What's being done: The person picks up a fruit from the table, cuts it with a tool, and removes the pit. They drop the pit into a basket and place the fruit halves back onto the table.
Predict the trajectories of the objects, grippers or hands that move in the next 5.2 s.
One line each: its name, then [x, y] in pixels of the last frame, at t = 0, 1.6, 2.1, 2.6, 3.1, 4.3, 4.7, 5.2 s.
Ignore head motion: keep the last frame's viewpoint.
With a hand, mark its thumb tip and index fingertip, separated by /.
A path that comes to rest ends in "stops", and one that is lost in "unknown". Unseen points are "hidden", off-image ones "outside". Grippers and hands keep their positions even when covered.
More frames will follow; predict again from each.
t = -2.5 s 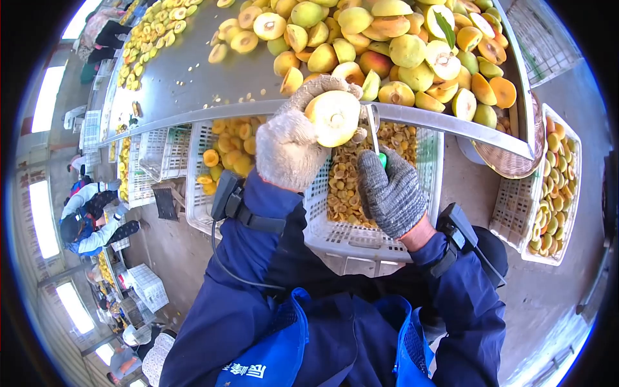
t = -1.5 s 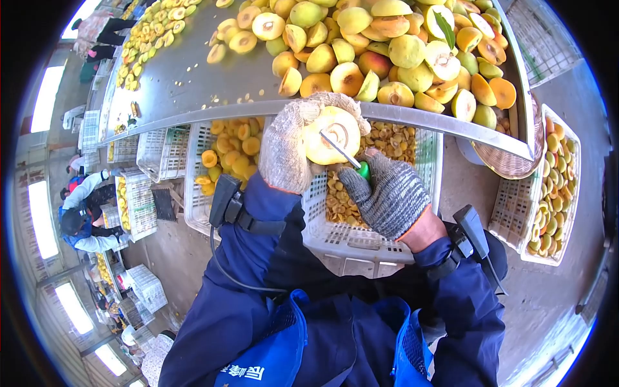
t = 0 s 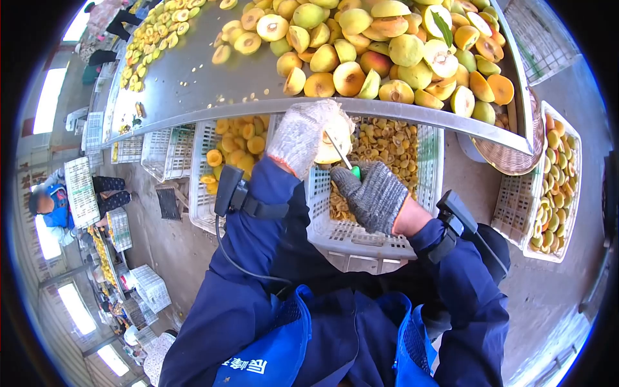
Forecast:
green-handled pitting tool: [349, 165] [344, 171] [369, 187] [359, 187] [365, 164] [349, 157] [364, 150] [358, 156]
yellow peach half: [331, 140] [337, 118] [268, 135] hidden hidden hidden hidden hidden
yellow peach half: [288, 65] [288, 65] [288, 65] [281, 63] [284, 96] [340, 126] [356, 119] [343, 126]
left hand: [344, 126]/[341, 122] [313, 80]/[359, 99] [264, 119]/[266, 109] [285, 70]/[283, 49] [258, 78]/[300, 69] [334, 113]/[346, 109] [339, 156]/[340, 138] [335, 99]/[355, 113]
right hand: [348, 195]/[327, 167] [336, 218]/[344, 215] [359, 203]/[377, 201] [351, 202]/[370, 202] [347, 181]/[358, 181] [331, 172]/[336, 177] [348, 201]/[340, 181] [337, 174]/[343, 189]

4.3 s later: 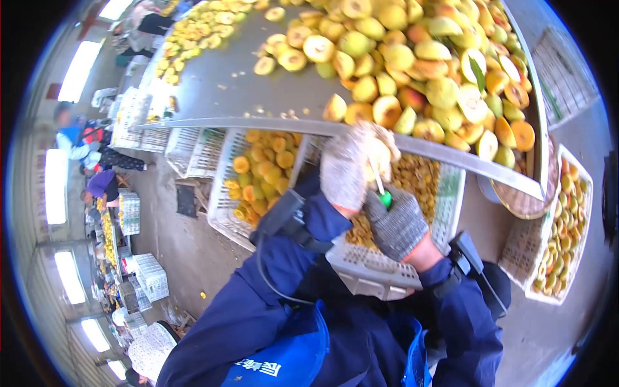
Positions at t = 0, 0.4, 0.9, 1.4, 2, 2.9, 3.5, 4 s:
green-handled pitting tool: [381, 188] [394, 183] [389, 188] [380, 191] [373, 196] [385, 206] [384, 220] [385, 216]
yellow peach half: [377, 158] [389, 152] [380, 158] [376, 164] [375, 166] [391, 171] [363, 157] hidden
left hand: [375, 146]/[385, 144] [370, 184]/[373, 168] [377, 133]/[392, 148] [374, 141]/[391, 150] [365, 170]/[367, 170] [397, 148]/[402, 165] [365, 132]/[378, 150] [343, 113]/[343, 87]
right hand: [363, 200]/[366, 204] [373, 228]/[369, 208] [369, 202]/[371, 216] [366, 221]/[363, 205] [360, 221]/[358, 212] [377, 216]/[376, 242] [361, 231]/[362, 243] [373, 218]/[368, 237]

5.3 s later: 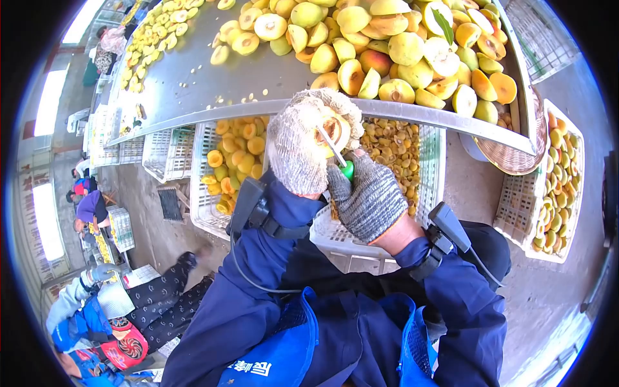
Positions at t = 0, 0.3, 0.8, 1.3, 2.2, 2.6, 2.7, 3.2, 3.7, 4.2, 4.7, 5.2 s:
green-handled pitting tool: [342, 162] [342, 163] [343, 164] [345, 168] [342, 173] [340, 178] [339, 174] [343, 170] [352, 200] [381, 165] [376, 173] [395, 138]
yellow peach half: [332, 134] [332, 136] [336, 138] [330, 139] [338, 145] [339, 148] [338, 144] [338, 142] [322, 126] [332, 131] hidden hidden
left hand: [325, 162]/[317, 134] [322, 166]/[318, 136] [326, 148]/[321, 122] [326, 97]/[345, 121] [349, 114]/[351, 137] [359, 126]/[354, 136] [358, 124]/[355, 139] [344, 106]/[355, 135] [303, 91]/[344, 116] [320, 137]/[326, 128] [293, 46]/[278, 38] [351, 144]/[356, 128]
right hand: [331, 173]/[340, 168] [325, 175]/[335, 171] [331, 188]/[324, 174] [334, 206]/[326, 196] [331, 192]/[341, 213] [331, 199]/[342, 217] [328, 189]/[337, 212] [331, 191]/[332, 205] [351, 213]/[364, 237] [366, 178]/[370, 203] [362, 178]/[368, 203] [390, 142]/[380, 167]

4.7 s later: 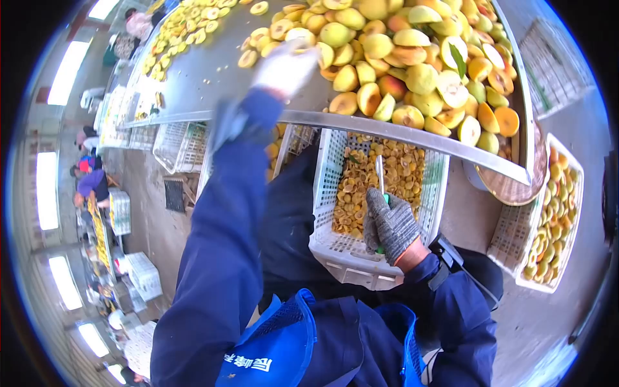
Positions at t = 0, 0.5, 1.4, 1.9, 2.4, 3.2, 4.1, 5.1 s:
green-handled pitting tool: [382, 189] [403, 159] [371, 177] [359, 176] [361, 186] [359, 193] [371, 202] [379, 177]
yellow peach half: hidden [364, 157] [356, 146] [349, 152] [344, 166] [344, 143] hidden hidden
yellow peach half: [274, 52] [274, 52] [274, 52] [274, 52] [274, 52] [274, 52] [276, 50] [354, 148]
left hand: [322, 64]/[308, 53] [365, 159]/[371, 146] [331, 112]/[370, 125] [340, 199]/[338, 174] [351, 113]/[368, 164] [334, 152]/[329, 135] [279, 49]/[266, 43] [340, 118]/[367, 125]
right hand: [369, 192]/[371, 215] [398, 162]/[387, 183] [363, 186]/[381, 183] [351, 181]/[366, 182] [355, 226]/[344, 213] [343, 205]/[348, 205] [368, 212]/[385, 209] [369, 185]/[385, 183]

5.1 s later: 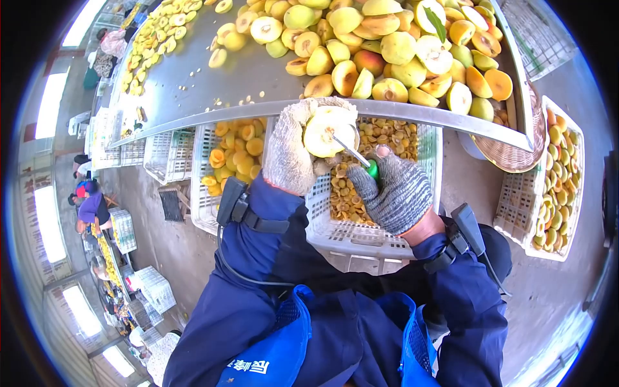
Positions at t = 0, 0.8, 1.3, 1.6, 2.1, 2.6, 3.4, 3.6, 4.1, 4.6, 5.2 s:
green-handled pitting tool: [364, 161] [342, 163] [346, 168] [340, 164] [337, 176] [339, 168] [337, 171] [338, 176] [343, 162] [341, 168] [343, 175]
yellow peach half: [328, 133] [318, 145] [330, 149] [320, 146] [325, 163] [332, 146] [340, 157] [345, 160] [349, 146] [343, 151] [349, 160]
left hand: [308, 103]/[342, 106] [335, 140]/[331, 120] [339, 148]/[328, 126] [339, 148]/[331, 124] [336, 148]/[337, 149] [314, 121]/[329, 125] [324, 130]/[338, 126] [342, 146]/[337, 129] [324, 121]/[340, 114] [340, 138]/[339, 130] [353, 149]/[349, 137]
right hand: [353, 170]/[371, 166] [338, 171]/[357, 164] [340, 173]/[357, 168] [333, 171]/[354, 164] [329, 181]/[346, 178] [326, 180]/[321, 170] [332, 188]/[333, 183] [334, 198]/[333, 189] [336, 176]/[335, 174] [338, 190]/[336, 183] [343, 208]/[339, 200]

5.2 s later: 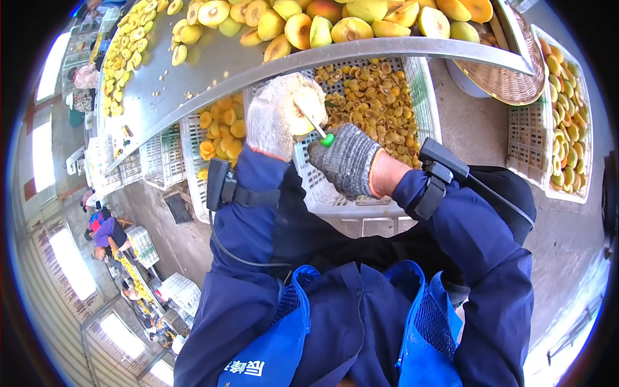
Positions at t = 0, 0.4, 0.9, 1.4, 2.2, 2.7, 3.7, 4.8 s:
green-handled pitting tool: [322, 134] [313, 125] [318, 121] [318, 126] [311, 120] [351, 123] [346, 94] [366, 73]
yellow peach half: [305, 109] [289, 102] [287, 96] [294, 106] [298, 91] [237, 113] hidden hidden
yellow peach half: [179, 55] [179, 55] [179, 55] [179, 55] [179, 55] [179, 55] [247, 88] [304, 97]
left hand: [319, 100]/[313, 89] [257, 70]/[302, 78] [268, 60]/[307, 77] [293, 80]/[303, 85] [270, 62]/[311, 71] [240, 97]/[244, 94] [261, 85]/[247, 65] [302, 77]/[311, 62]
right hand: [331, 169]/[324, 161] [313, 170]/[302, 160] [313, 160]/[294, 142] [313, 164]/[301, 152] [301, 139]/[311, 172] [331, 134]/[336, 168] [324, 111]/[331, 132] [341, 80]/[338, 109]

